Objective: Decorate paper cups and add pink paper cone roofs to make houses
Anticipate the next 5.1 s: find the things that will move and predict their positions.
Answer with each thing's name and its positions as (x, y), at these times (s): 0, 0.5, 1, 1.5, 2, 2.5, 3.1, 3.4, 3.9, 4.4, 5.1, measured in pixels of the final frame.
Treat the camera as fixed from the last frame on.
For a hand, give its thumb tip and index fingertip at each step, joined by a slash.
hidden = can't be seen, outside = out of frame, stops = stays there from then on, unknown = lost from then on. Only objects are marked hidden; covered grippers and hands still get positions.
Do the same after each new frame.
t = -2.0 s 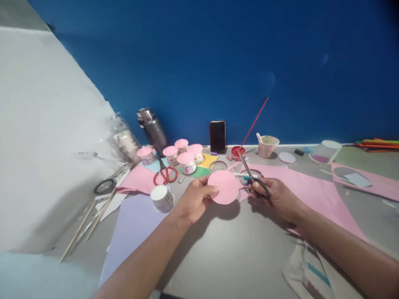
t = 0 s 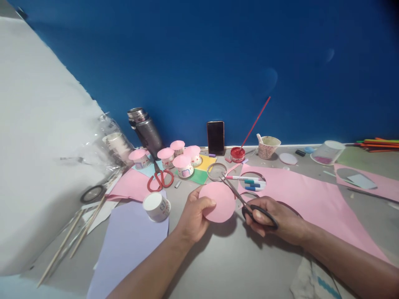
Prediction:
right hand: (251, 213)/(249, 227) (247, 212)/(253, 227) (245, 212)/(255, 228) (243, 214)/(256, 228) (240, 218)/(257, 227) stops

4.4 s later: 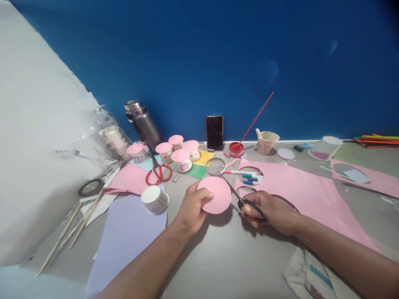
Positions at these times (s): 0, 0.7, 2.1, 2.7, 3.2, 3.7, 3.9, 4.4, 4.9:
pink paper circle: (214, 195) (214, 195) (215, 195) (232, 199) (230, 192) (230, 190) (229, 191) (232, 199) (234, 193)
black-handled scissors: (238, 197) (238, 197) (239, 196) (251, 184) (252, 179) (252, 176) (252, 177) (249, 182) (253, 180)
left hand: (214, 196)/(217, 184) (214, 197)/(217, 185) (216, 195)/(218, 185) (219, 184)/(219, 191) (230, 194)/(225, 193) (229, 193)/(227, 190) (228, 191)/(224, 189) (217, 180)/(219, 191) (216, 181)/(220, 191)
right hand: (237, 209)/(254, 221) (236, 212)/(253, 220) (236, 209)/(255, 218) (242, 207)/(243, 200) (242, 197)/(247, 197) (241, 194)/(246, 191) (241, 196)/(246, 193) (241, 206)/(242, 199) (243, 197)/(246, 195)

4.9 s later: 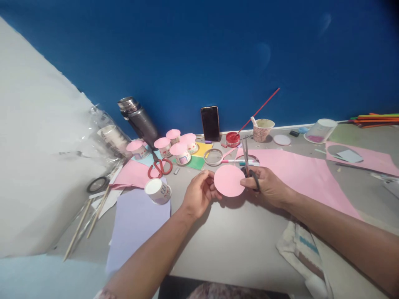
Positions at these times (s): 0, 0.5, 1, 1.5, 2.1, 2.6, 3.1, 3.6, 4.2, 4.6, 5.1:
pink paper circle: (229, 180) (237, 194) (222, 178) (231, 188) (231, 189) (213, 175) (227, 185) (232, 184) (234, 185) (235, 187) (234, 190)
black-handled scissors: (247, 167) (249, 165) (247, 167) (248, 191) (250, 199) (243, 185) hidden hidden hidden hidden hidden
left hand: (212, 170)/(216, 179) (239, 204)/(234, 191) (230, 187)/(229, 177) (236, 198)/(237, 183) (235, 198)/(235, 184) (218, 181)/(219, 173) (230, 191)/(229, 180) (239, 194)/(233, 189) (236, 190)/(234, 194) (234, 190)/(232, 197) (231, 189)/(226, 199)
right hand: (238, 183)/(242, 181) (240, 179)/(243, 177) (238, 179)/(242, 185) (244, 199)/(249, 199) (245, 203)/(246, 209) (257, 188)/(257, 190) (242, 187)/(234, 174) (239, 187)/(247, 193) (239, 187)/(236, 177) (238, 190)/(236, 184) (237, 191)/(236, 184)

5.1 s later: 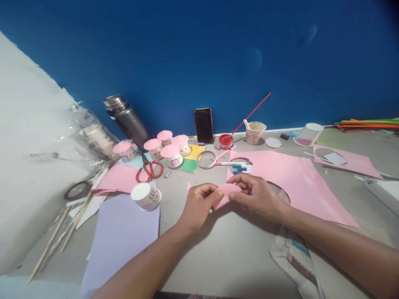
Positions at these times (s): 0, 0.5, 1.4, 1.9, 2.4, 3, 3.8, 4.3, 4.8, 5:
pink paper circle: (226, 194) (225, 193) (223, 204) (222, 208) (223, 207) (222, 204) (226, 200) stops
left hand: (223, 193)/(219, 204) (220, 190)/(214, 202) (227, 196)/(223, 203) (230, 194)/(224, 204) (230, 194)/(224, 204) (226, 194)/(221, 202) (226, 214)/(228, 214) stops
right hand: (229, 196)/(229, 188) (222, 202)/(230, 204) (226, 210)/(231, 215) (227, 197)/(238, 208) (228, 197)/(238, 208) (226, 208)/(233, 216) (228, 211)/(228, 217) (229, 211)/(229, 206) stops

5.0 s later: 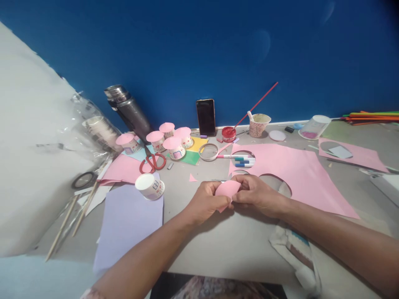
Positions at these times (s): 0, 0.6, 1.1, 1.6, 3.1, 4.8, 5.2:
pink paper circle: (228, 192) (224, 187) (222, 187) (224, 185) (194, 164) (196, 166) (199, 167)
black-handled scissors: hidden hidden hidden hidden (235, 178) (225, 196) (227, 196)
left hand: (229, 205)/(230, 204) (225, 202)/(222, 202) (223, 198)/(223, 194) (224, 179)/(225, 187) (197, 166)/(196, 169) (196, 169)/(196, 169) (200, 169)/(202, 166)
right hand: (232, 201)/(232, 194) (235, 189)/(233, 179) (236, 184)/(230, 183) (239, 185)/(236, 189) (248, 181)/(251, 188) (230, 209)/(243, 212) (231, 207)/(244, 209)

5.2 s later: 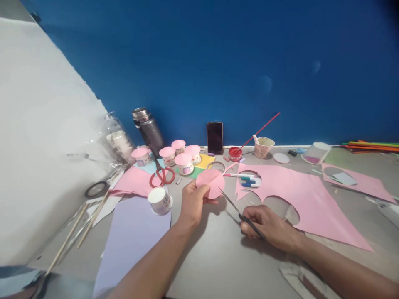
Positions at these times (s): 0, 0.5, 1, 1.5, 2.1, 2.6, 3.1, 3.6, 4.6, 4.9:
pink paper circle: (210, 184) (214, 186) stops
left hand: (212, 185)/(213, 183) (215, 188)/(217, 184) (216, 188)/(218, 184) (216, 190)/(218, 187) (216, 190)/(217, 188) stops

